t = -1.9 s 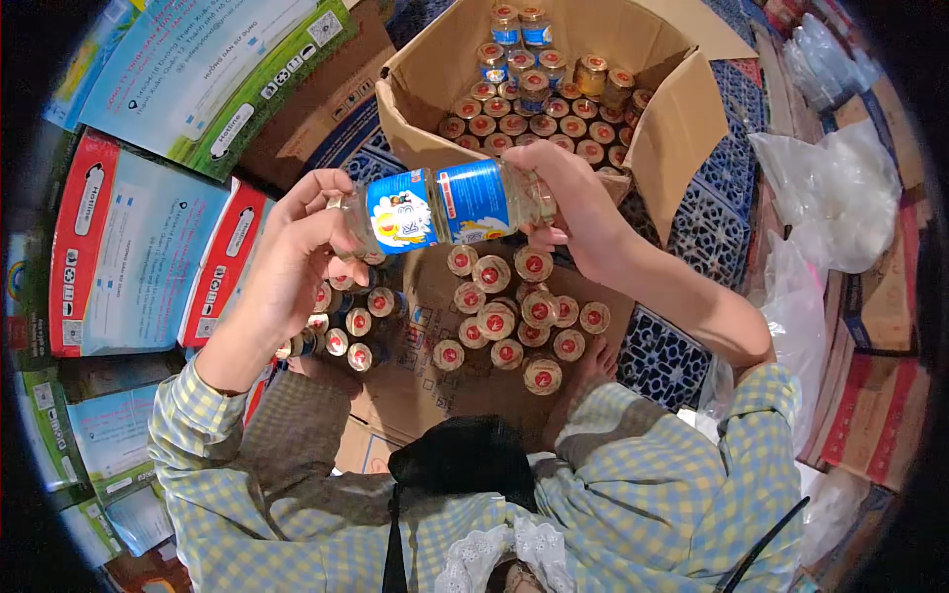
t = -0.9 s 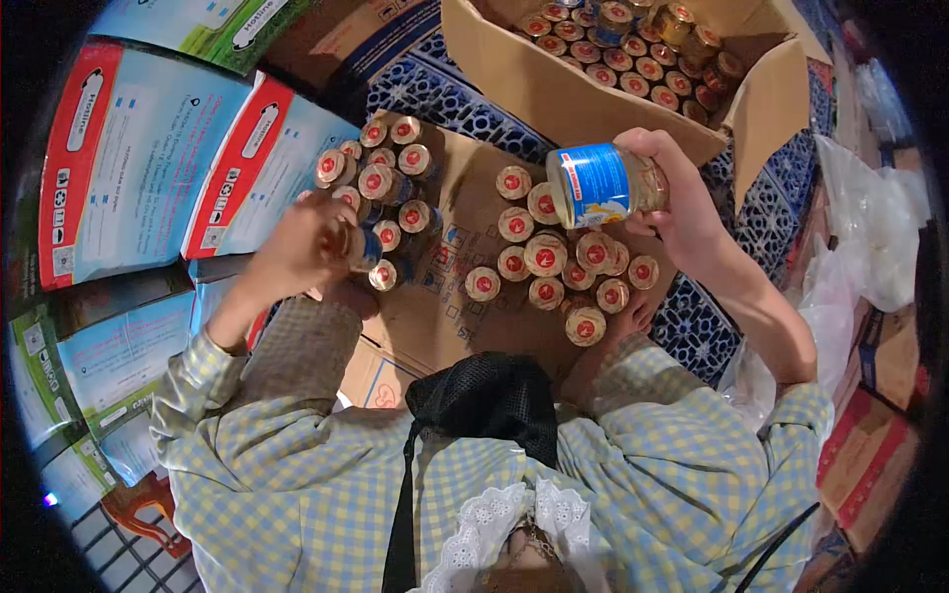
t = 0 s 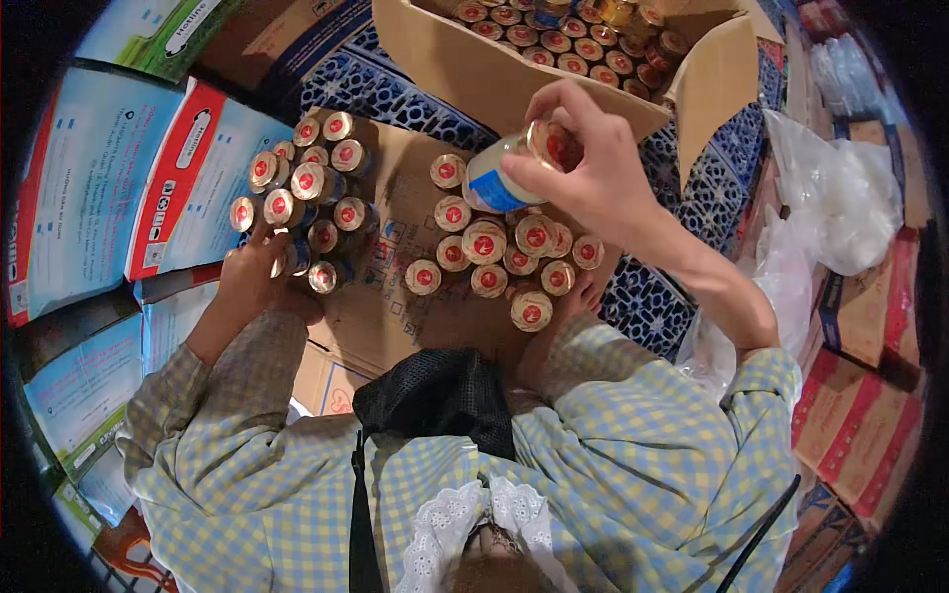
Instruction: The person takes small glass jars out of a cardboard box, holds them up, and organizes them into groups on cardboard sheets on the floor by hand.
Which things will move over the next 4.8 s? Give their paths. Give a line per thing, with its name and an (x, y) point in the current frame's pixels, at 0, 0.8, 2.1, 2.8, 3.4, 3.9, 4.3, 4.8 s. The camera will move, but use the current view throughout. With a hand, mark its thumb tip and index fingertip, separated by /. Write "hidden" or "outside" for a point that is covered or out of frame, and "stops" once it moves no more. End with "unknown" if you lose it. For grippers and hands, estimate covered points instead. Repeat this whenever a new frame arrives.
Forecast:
blue-label glass jar: (285, 252) (282, 210) hidden hidden hidden hidden hidden (281, 208)
blue-label glass jar: (519, 169) (599, 251) (598, 260) stops
orange-label glass jar: hidden hidden (634, 39) hidden hidden (621, 31) (620, 29) (620, 12)
left hand: (280, 277)/(286, 239) (289, 254)/(303, 209) (558, 0)/outside outside outside outside outside outside
right hand: (513, 163)/(540, 126) (600, 274)/(598, 223) (642, 25)/(646, 22) (628, 23)/(632, 24) (621, 21)/(622, 19) (619, 21)/(624, 19) (611, 18)/(630, 17) outside/(657, 1)

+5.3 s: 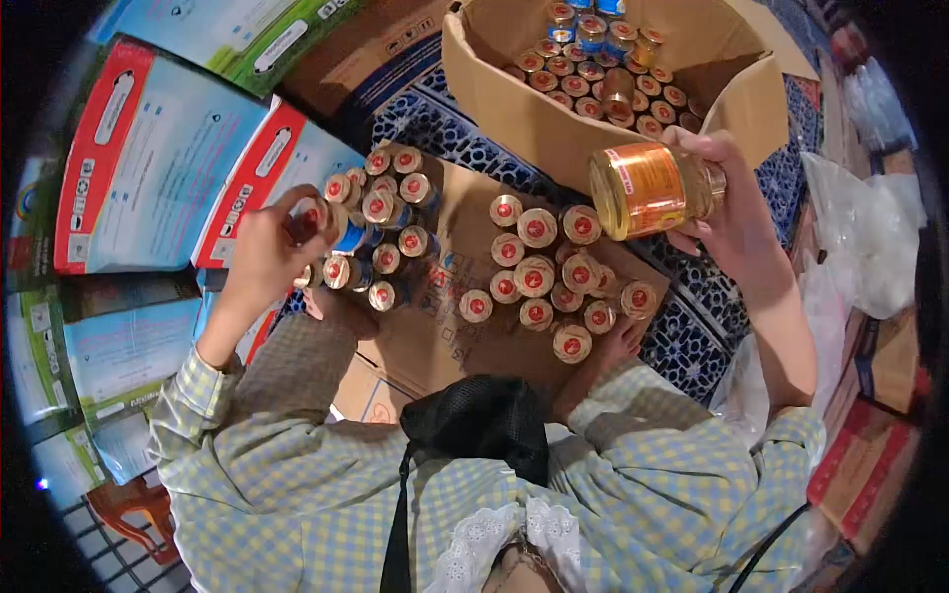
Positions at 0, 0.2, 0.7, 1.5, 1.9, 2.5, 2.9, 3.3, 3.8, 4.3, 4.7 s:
blue-label glass jar: (329, 227) (355, 266) (375, 254) stops
orange-label glass jar: (655, 188) (650, 204) (597, 251) (639, 269) (541, 311) (495, 318) (471, 326) (479, 320) (486, 312) (485, 299) (485, 299)
orange-label glass jar: hidden hidden hidden hidden hidden hidden hidden hidden (515, 70) (515, 70) (519, 92)
left hand: (324, 235)/(318, 197) (352, 275)/(350, 240) (371, 277)/(376, 241) (376, 273)/(379, 231) (423, 311)/(439, 268) (478, 358)/(483, 321) (475, 364)/(481, 322) (471, 331)/(480, 289) (454, 319)/(475, 271) (533, 53)/(553, 33) (504, 84)/(514, 82)
right hand: (695, 136)/(664, 159) (686, 152)/(666, 181) (605, 235)/(626, 216) (634, 278)/(662, 245) (538, 325)/(553, 287) (499, 278)/(510, 312) (481, 340)/(481, 318) (485, 346)/(482, 308) (502, 341)/(492, 280) (621, 0)/(625, 3) (642, 51)/(643, 48)

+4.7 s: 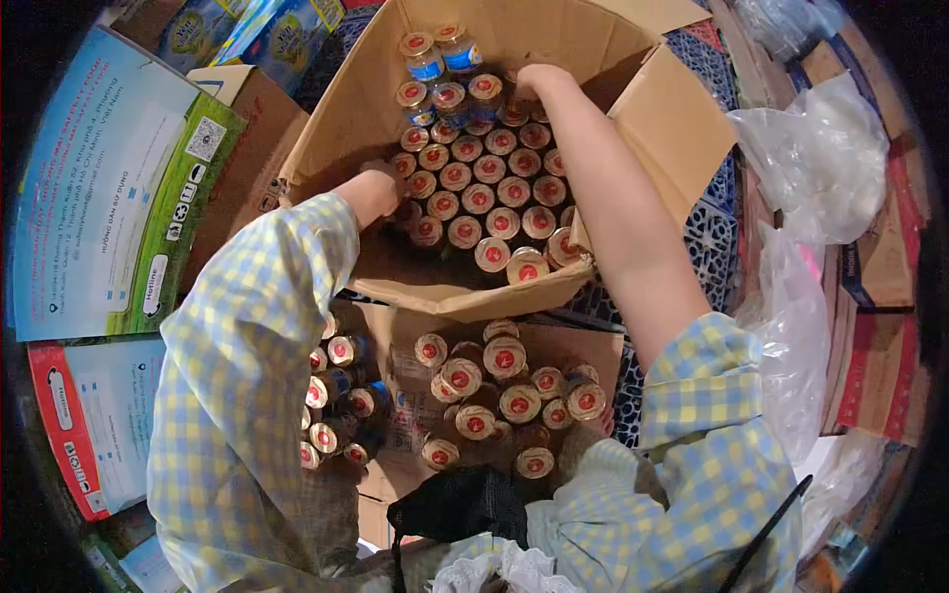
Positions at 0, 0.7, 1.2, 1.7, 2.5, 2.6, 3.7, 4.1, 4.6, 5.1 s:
orange-label glass jar: (400, 208) (400, 207) (286, 445) (269, 429) (237, 366) (258, 341) (285, 336) stops
orange-label glass jar: (519, 95) (500, 101) (483, 451) (517, 501) (505, 474) (493, 472) (485, 440) (439, 446) (407, 382) (418, 368)
left hand: (381, 209)/(393, 195) (396, 234)/(411, 158) (224, 459)/(292, 438) (253, 459)/(275, 428) (252, 393)/(238, 368) (269, 371)/(251, 344) (290, 357)/(270, 324) (438, 491)/(440, 430) (424, 408)/(412, 364) (440, 390)/(426, 353)
right hand: (513, 98)/(514, 91) (484, 90)/(508, 73) (518, 439)/(482, 404) (551, 504)/(494, 495) (542, 486)/(501, 464) (524, 489)/(494, 461) (502, 462)/(493, 442) (474, 453)/(438, 452) (448, 414)/(401, 377) (493, 398)/(455, 381)

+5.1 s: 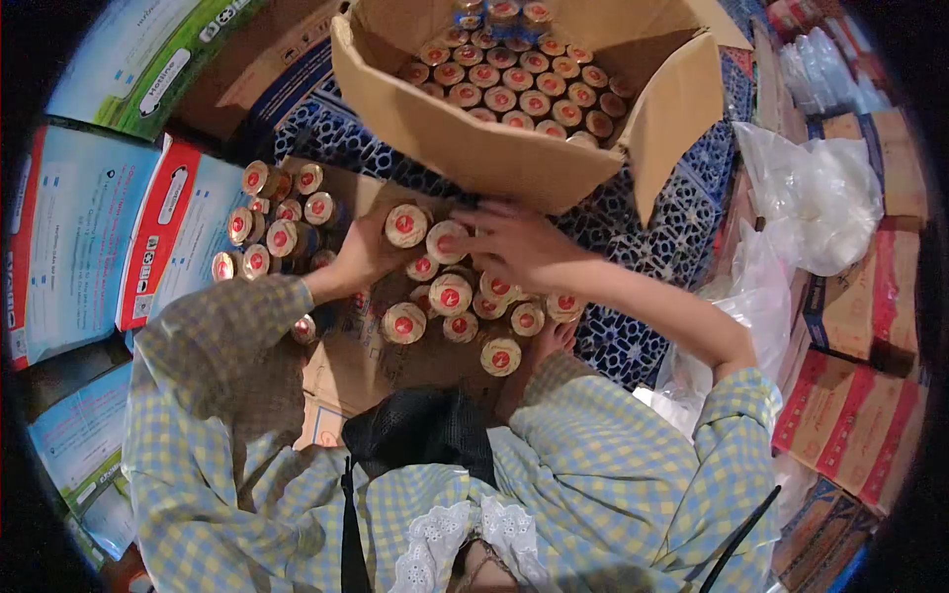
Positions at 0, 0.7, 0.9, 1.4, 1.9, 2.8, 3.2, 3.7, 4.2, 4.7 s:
blue-label glass jar: (471, 5) (471, 5) (471, 5) (493, 22) (479, 33) (165, 280) (182, 298) (201, 326) stops
blue-label glass jar: (535, 21) (535, 21) (535, 21) (556, 36) (534, 21) (531, 3) (356, 49) (216, 260) (230, 266) (231, 270)
left hand: (425, 252)/(420, 211) (320, 201)/(329, 133) (385, 5)/outside (490, 19)/(516, 6) (463, 29)/(488, 17) (155, 297)/(155, 250) (171, 318)/(168, 289) (190, 341)/(183, 314) (199, 343)/(189, 308) (201, 351)/(189, 301)
right hand: (481, 268)/(447, 239) (605, 17)/(588, 0) (567, 18)/outside (562, 48)/(551, 17) (552, 37)/(530, 14) outside (333, 21)/(351, 12) (200, 283)/(189, 236) (210, 278)/(212, 243) (219, 296)/(215, 257)

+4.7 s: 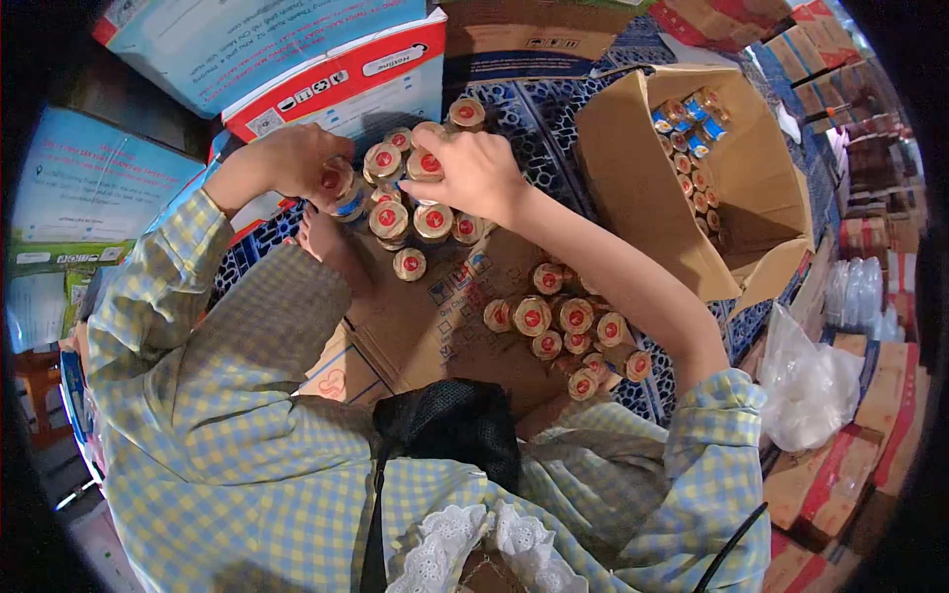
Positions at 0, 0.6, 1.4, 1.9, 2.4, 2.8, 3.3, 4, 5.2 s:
blue-label glass jar: (635, 363) (635, 363) (635, 363) (635, 363) (635, 363) (635, 363) (635, 363) (628, 361) (677, 352)
orange-label glass jar: (466, 117) (467, 120) (607, 215) (644, 281) (685, 291) (643, 288) (618, 281) (609, 282) (597, 321)
left hand: (324, 213)/(345, 158) (337, 206)/(350, 147) (591, 253)/(583, 204) (618, 311)/(674, 248) (653, 337)/(684, 273) (619, 311)/(642, 264) (596, 301)/(616, 256) (595, 302)/(625, 259) (575, 338)/(630, 297)
right hand: (409, 181)/(428, 146) (458, 128)/(468, 112) (637, 260)/(654, 186) (691, 267)/(640, 281) (717, 279)/(689, 287) (643, 292)/(655, 287) (606, 299)/(634, 272) (618, 380)/(647, 359) (682, 357)/(688, 361)

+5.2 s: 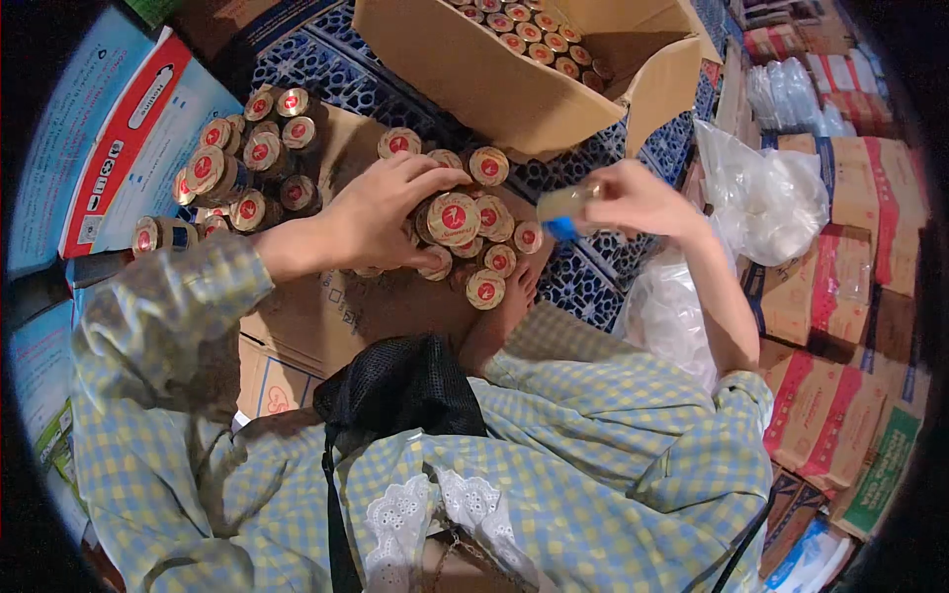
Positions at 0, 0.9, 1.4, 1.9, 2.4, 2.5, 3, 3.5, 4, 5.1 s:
blue-label glass jar: (571, 211) (286, 246) (168, 138) (269, 96) (260, 102) (259, 100) (261, 83) hidden hidden hidden
left hand: (428, 252)/(464, 175) (247, 247)/(292, 173) (209, 162)/(211, 93) (182, 144)/(180, 111) (194, 145)/(194, 113) (192, 143)/(194, 114) outside outside outside outside
right hand: (576, 216)/(594, 215) (337, 252)/(302, 137) (202, 94)/(239, 81) (274, 111)/(296, 66) (267, 122)/(268, 79) (265, 121)/(265, 75) outside outside outside outside

